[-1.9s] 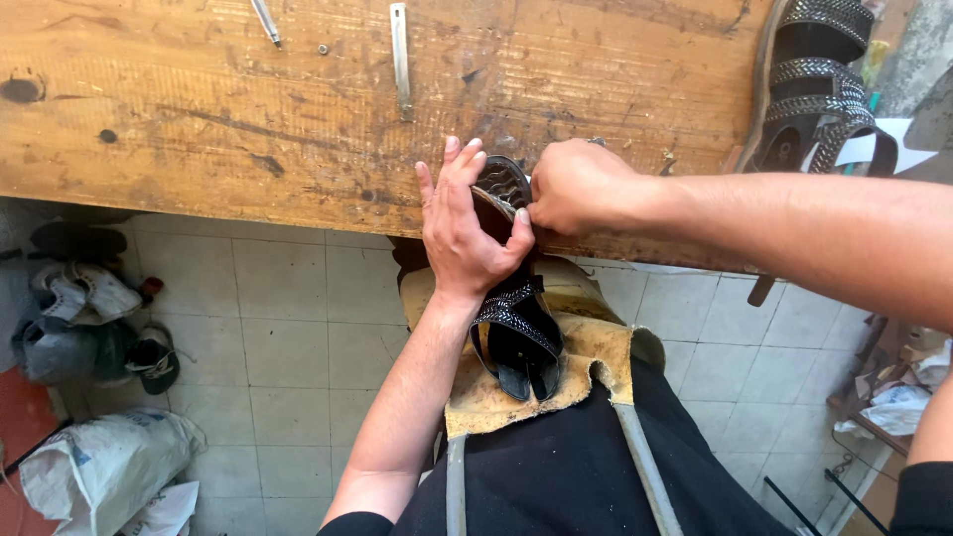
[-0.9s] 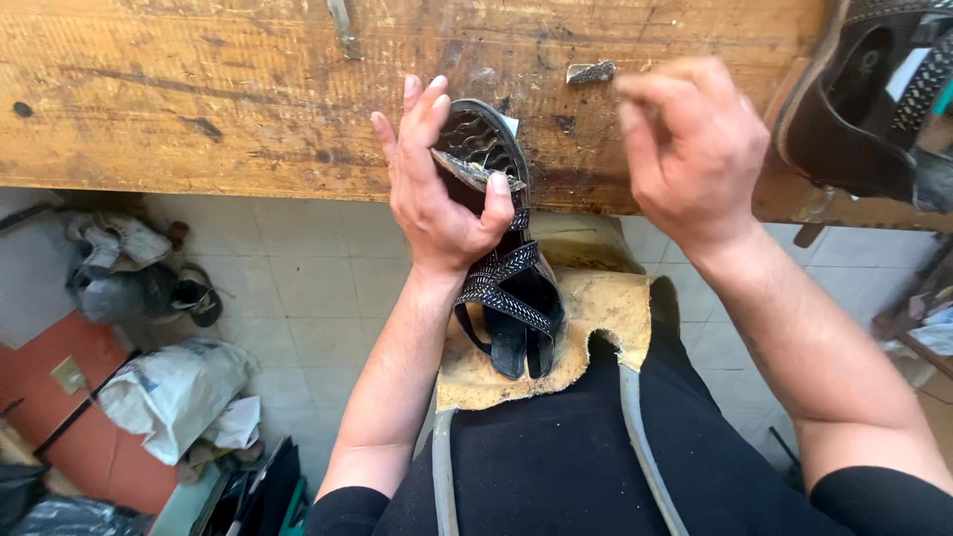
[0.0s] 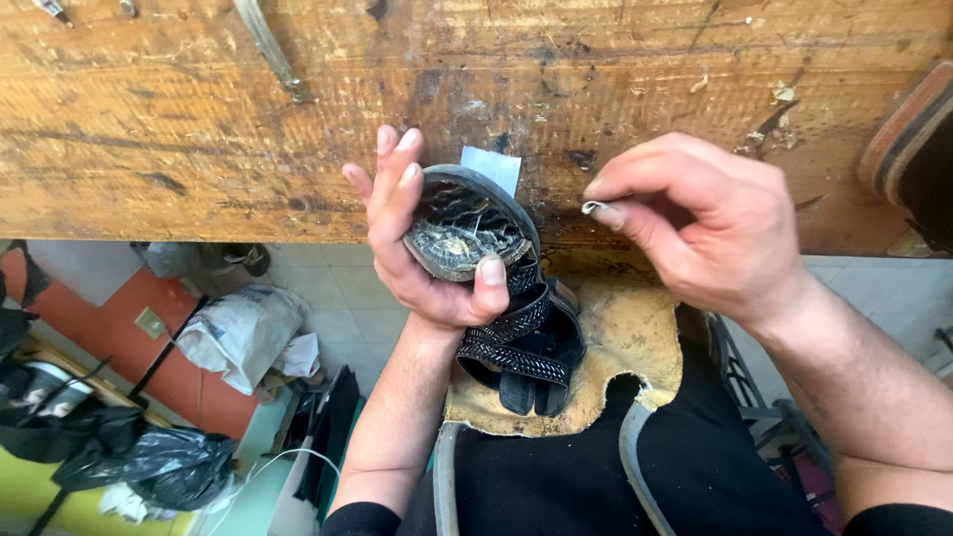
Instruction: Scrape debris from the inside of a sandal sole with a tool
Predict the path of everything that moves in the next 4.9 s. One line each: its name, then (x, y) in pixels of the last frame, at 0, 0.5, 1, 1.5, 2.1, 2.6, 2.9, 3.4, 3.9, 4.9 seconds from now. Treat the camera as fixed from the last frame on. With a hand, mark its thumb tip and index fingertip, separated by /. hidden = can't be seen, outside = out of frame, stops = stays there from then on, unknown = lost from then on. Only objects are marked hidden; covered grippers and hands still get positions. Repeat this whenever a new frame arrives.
black sandal with studded straps and peeling sole: (506, 298) (500, 299) (478, 304) (448, 292) (437, 286) stops
small folded gray sandpaper scraper: (596, 208) (529, 225) (505, 197) (474, 166) (427, 147) (462, 152) (444, 147) (462, 154) (437, 152) (463, 157)
left hand: (490, 258)/(420, 174) (490, 245)/(417, 169) (486, 240)/(406, 164) (474, 246)/(413, 185) (463, 253)/(417, 193) stops
right hand: (592, 204)/(595, 192) (532, 223)/(539, 214) (510, 196)/(524, 201) (480, 154)/(490, 159) (442, 135)/(453, 141) (466, 147)/(497, 158) (457, 147)/(483, 155) (469, 144)/(497, 160) (450, 141)/(475, 159) (475, 149)/(487, 157)

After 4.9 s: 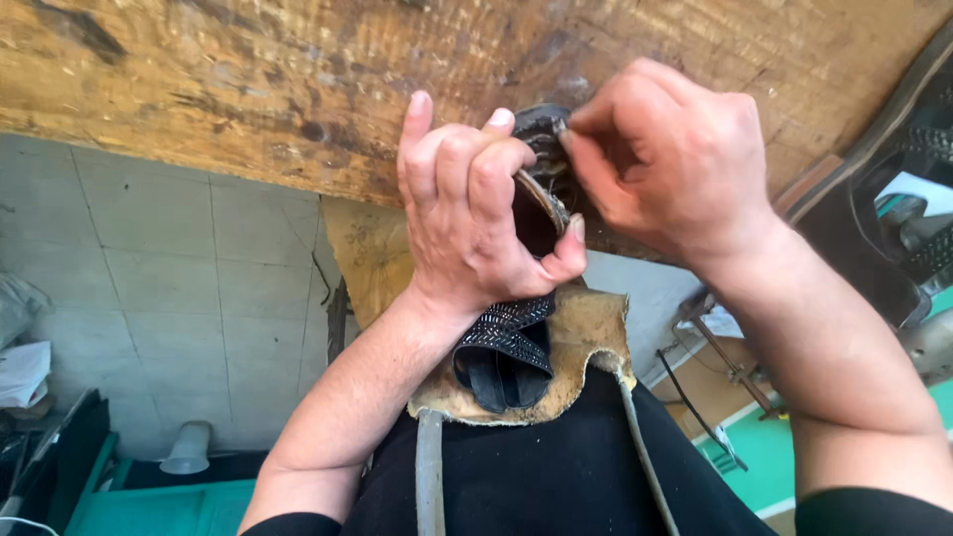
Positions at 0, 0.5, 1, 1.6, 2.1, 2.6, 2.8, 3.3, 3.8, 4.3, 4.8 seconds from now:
small folded gray sandpaper scraper: (560, 127) (545, 120) (554, 118) (547, 114) (543, 118) (518, 118) (550, 123) (519, 120) (557, 123) (533, 122) (547, 123)
right hand: (570, 122)/(587, 133) (559, 107)/(572, 121) (566, 110)/(578, 116) (546, 106)/(570, 114) (555, 111)/(568, 123) (518, 111)/(547, 114) (542, 112)/(566, 113) (526, 102)/(549, 108) (555, 105)/(579, 111) (527, 111)/(549, 117) (541, 108)/(566, 114)

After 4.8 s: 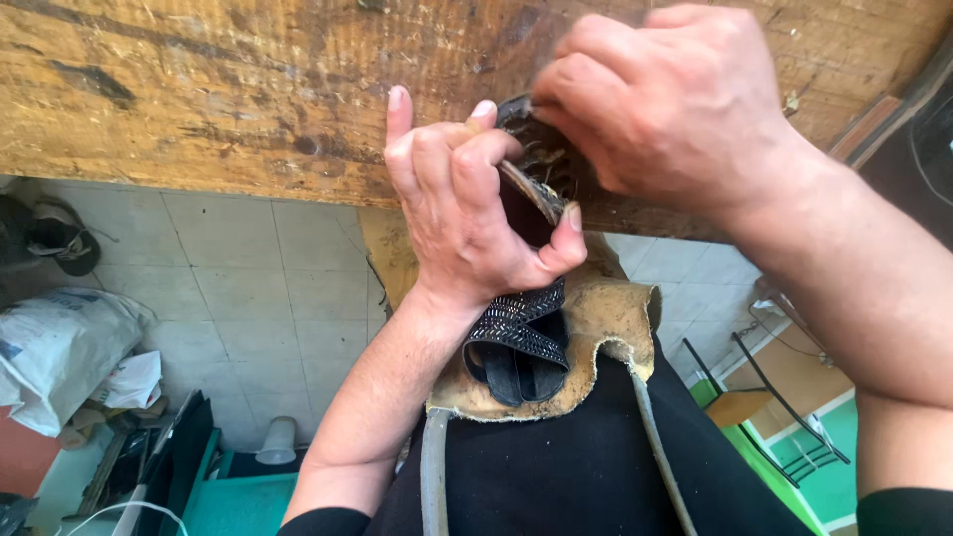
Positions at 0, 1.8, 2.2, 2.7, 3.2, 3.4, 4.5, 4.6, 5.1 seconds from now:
black sandal with studded straps and peeling sole: (523, 250) (539, 286) (561, 330) (698, 474) (769, 441) (717, 334) (611, 203) stops
small folded gray sandpaper scraper: (530, 107) (621, 34) (652, 33) (652, 33) (652, 33) (652, 33) hidden hidden hidden
left hand: (575, 211)/(507, 149) (580, 222)/(513, 165) (601, 266)/(555, 199) outside (846, 454)/(769, 439) (832, 338)/(782, 334) (740, 228)/(709, 214) stops
right hand: (522, 93)/(549, 95) (642, 8)/(692, 78) (616, 199)/(609, 207) (797, 501)/(728, 396) (804, 428)/(846, 345) (794, 332)/(829, 253) (736, 212)/(728, 197) (742, 207)/(727, 201) (743, 221)/(731, 202)

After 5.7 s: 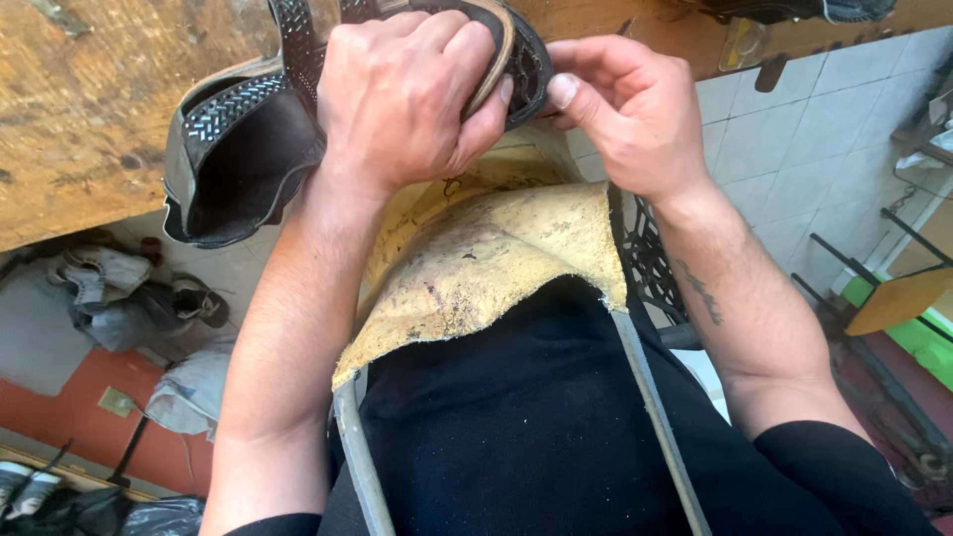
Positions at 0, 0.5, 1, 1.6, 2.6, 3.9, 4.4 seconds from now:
right hand: (546, 86)/(540, 55) (535, 70)/(520, 52) (529, 48)/(520, 70) (523, 30)/(507, 62) (534, 42)/(543, 59) (551, 44)/(560, 52) (604, 16)/(616, 54)

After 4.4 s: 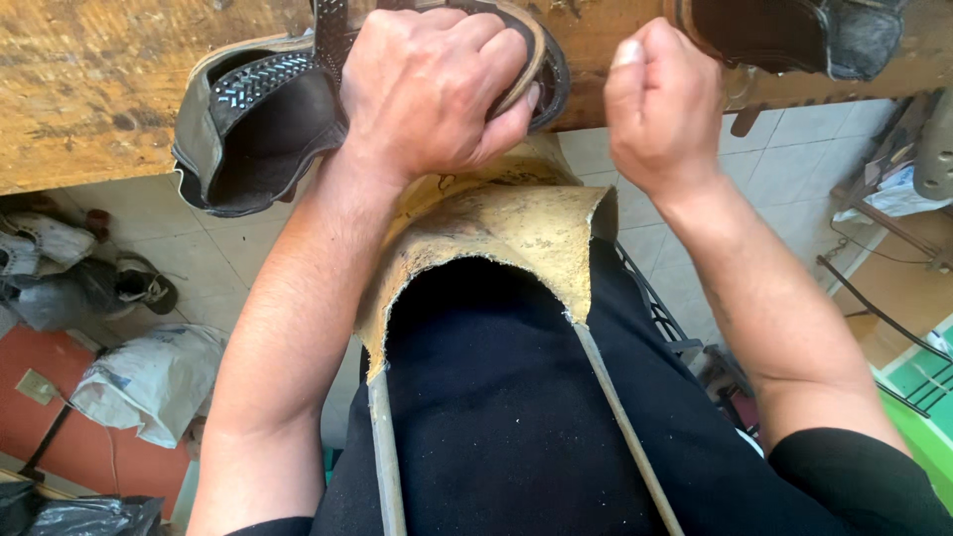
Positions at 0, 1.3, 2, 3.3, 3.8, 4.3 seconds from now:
black sandal with studded straps and peeling sole: (365, 89) (170, 117) (144, 106) (143, 108) (133, 118) (134, 125)
left hand: (536, 83)/(486, 74) (332, 71)/(274, 90) (320, 82)/(268, 90) (313, 80)/(260, 84) (310, 82)/(253, 92) (311, 84)/(259, 94)
right hand: (629, 41)/(632, 78) (487, 57)/outside (529, 85)/outside unknown

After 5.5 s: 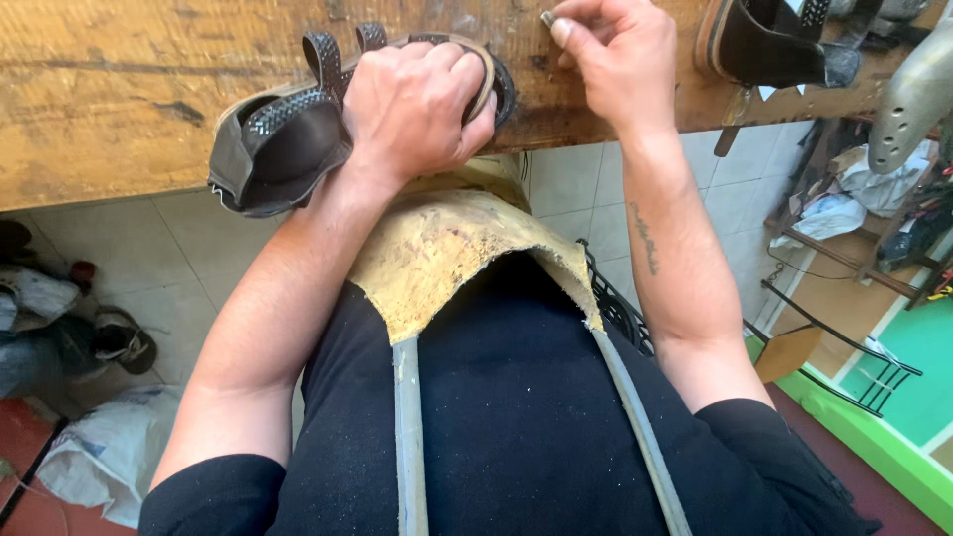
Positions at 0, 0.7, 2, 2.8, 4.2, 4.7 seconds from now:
black sandal with studded straps and peeling sole: (357, 113) (357, 116) (371, 102) (375, 96) (393, 89) (396, 88)
small folded gray sandpaper scraper: (548, 19) (539, 63) (497, 36) (495, 35) (506, 44) (495, 41)
right hand: (554, 23)/(552, 17) (546, 62)/(542, 59) (511, 43)/(506, 44) (506, 38)/(500, 42) (511, 42)/(523, 67) (502, 39)/(514, 58)

